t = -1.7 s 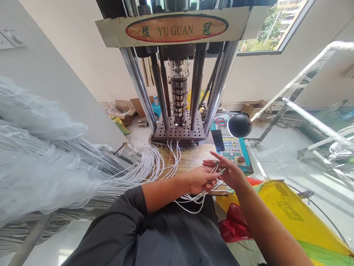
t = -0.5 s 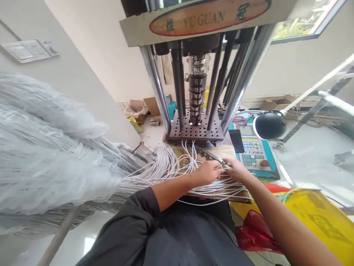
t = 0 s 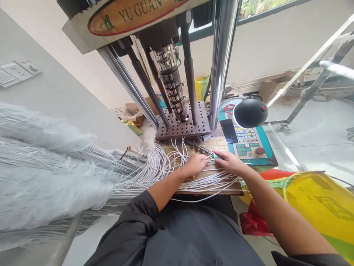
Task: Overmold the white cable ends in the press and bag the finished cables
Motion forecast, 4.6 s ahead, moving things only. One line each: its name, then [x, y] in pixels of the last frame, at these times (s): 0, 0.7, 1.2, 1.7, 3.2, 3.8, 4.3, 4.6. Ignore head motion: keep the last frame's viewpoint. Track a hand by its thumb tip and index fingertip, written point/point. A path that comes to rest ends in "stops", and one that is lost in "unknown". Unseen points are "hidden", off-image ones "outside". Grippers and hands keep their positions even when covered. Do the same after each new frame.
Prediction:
bunch of white cables with bare connectors: [207, 161] [204, 160] [203, 155] [201, 158] [201, 159] [196, 156] stops
left hand: [210, 160]/[206, 166] [208, 159]/[205, 165] [203, 153]/[203, 158] [202, 157]/[200, 162] [202, 156]/[201, 160] [200, 152]/[200, 152] [194, 152]/[194, 154] [195, 154]/[196, 157]

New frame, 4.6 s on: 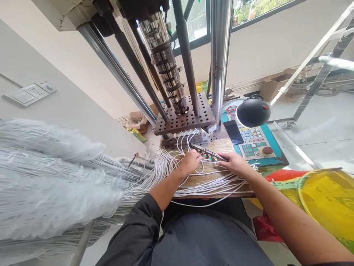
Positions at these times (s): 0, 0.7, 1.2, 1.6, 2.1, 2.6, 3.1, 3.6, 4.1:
left hand: [201, 157]/[202, 160] [200, 157]/[200, 161] [204, 156]/[203, 158] [200, 148]/[201, 151] [198, 147]/[197, 154] [199, 155]/[200, 158] [199, 154]/[200, 157] [199, 155]/[200, 158] [201, 152]/[200, 155]
right hand: [217, 162]/[214, 155] [217, 162]/[213, 155] [218, 162]/[214, 155] [217, 163]/[214, 156] [217, 163]/[214, 156] [218, 162]/[214, 156] [218, 162]/[214, 156] [217, 162]/[214, 155] [223, 162]/[222, 154]

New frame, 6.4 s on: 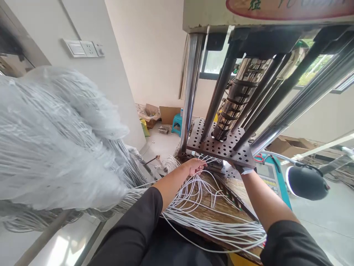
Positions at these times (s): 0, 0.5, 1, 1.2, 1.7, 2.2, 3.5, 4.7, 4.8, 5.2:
bunch of white cables with bare connectors: [217, 194] [217, 194] [217, 194] [217, 194] [231, 198] [230, 201] [224, 198] [227, 202] stops
dark metal connector fixture bar: [235, 198] [235, 198] [235, 198] [235, 198] [240, 197] [243, 201] [240, 199] stops
dark metal connector fixture bar: hidden [219, 160] [238, 184] [235, 183] [237, 186] stops
bunch of white cables with overmolded ends: [204, 162] [183, 156] [158, 152] [175, 150] hidden hidden hidden hidden hidden hidden
left hand: [209, 161]/[206, 167] [189, 153]/[188, 157] [177, 143]/[174, 141] [182, 151]/[180, 148] [236, 203]/[232, 198] [232, 204]/[232, 204] [232, 202]/[230, 200] [236, 206]/[234, 207] stops

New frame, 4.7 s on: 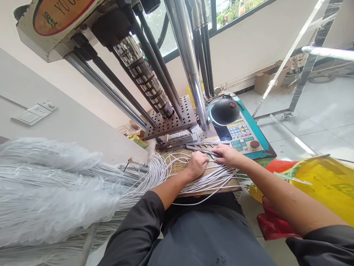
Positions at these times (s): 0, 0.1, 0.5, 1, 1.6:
bunch of white cables with bare connectors: [207, 160] [207, 160] [207, 160] [196, 159] [201, 159]
left hand: [208, 160]/[209, 162] [208, 160]/[209, 162] [208, 159]/[209, 163] [197, 152]/[197, 147] [202, 157]/[201, 151]

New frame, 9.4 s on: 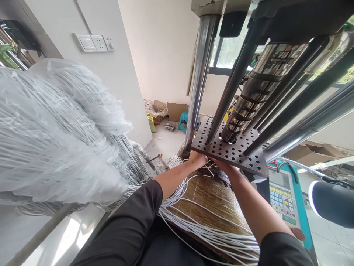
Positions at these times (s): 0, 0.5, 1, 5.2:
left hand: [206, 158]/[206, 154] [204, 159]/[206, 159] [208, 162]/[204, 163] unknown

